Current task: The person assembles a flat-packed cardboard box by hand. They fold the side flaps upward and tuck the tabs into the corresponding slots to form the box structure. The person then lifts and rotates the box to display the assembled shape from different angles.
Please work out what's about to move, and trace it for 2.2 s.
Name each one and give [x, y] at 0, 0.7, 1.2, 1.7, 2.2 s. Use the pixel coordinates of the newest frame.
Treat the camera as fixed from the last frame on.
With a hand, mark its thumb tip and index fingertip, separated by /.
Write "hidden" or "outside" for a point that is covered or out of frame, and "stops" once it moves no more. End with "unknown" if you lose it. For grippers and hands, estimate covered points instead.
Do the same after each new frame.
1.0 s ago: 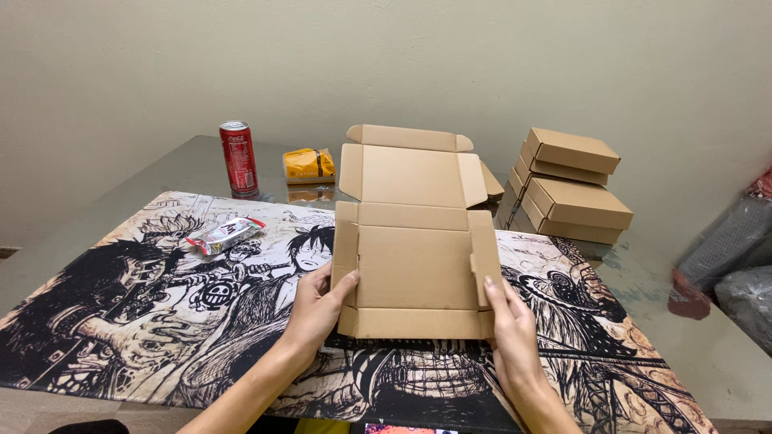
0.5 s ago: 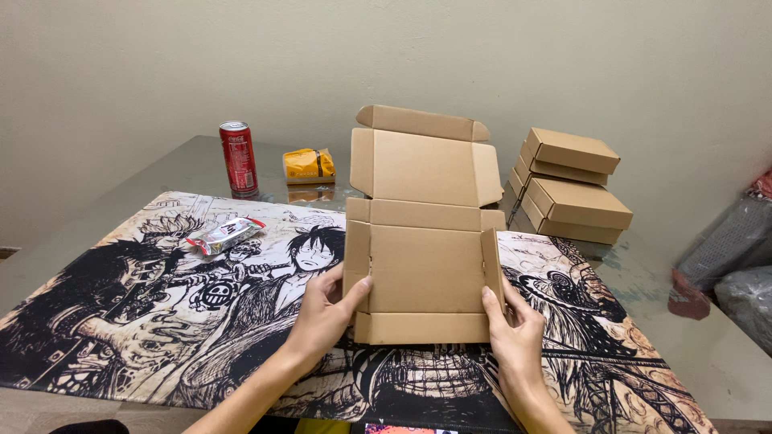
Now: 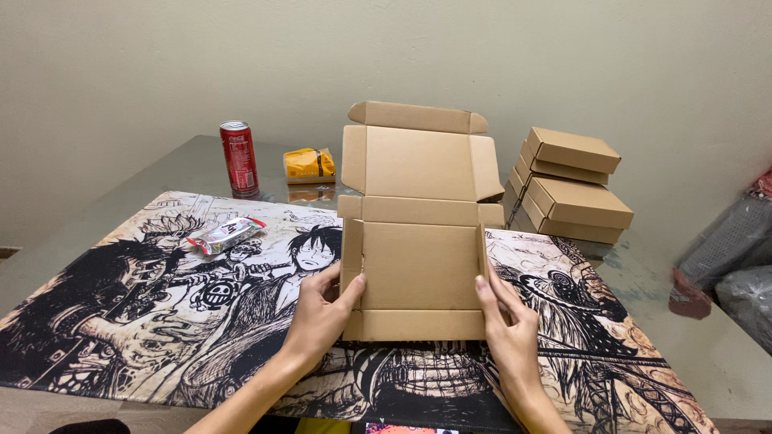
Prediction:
unfolded brown cardboard box: [420, 223] [422, 219] [426, 216] [421, 225] [412, 236]
left hand: [365, 282]/[375, 269] [369, 279]/[363, 250] [357, 275]/[349, 246] [370, 279]/[361, 255] [353, 281]/[363, 259]
right hand: [479, 291]/[487, 271] [475, 296]/[485, 271] [468, 303]/[482, 273] [474, 297]/[484, 273] [480, 292]/[478, 273]

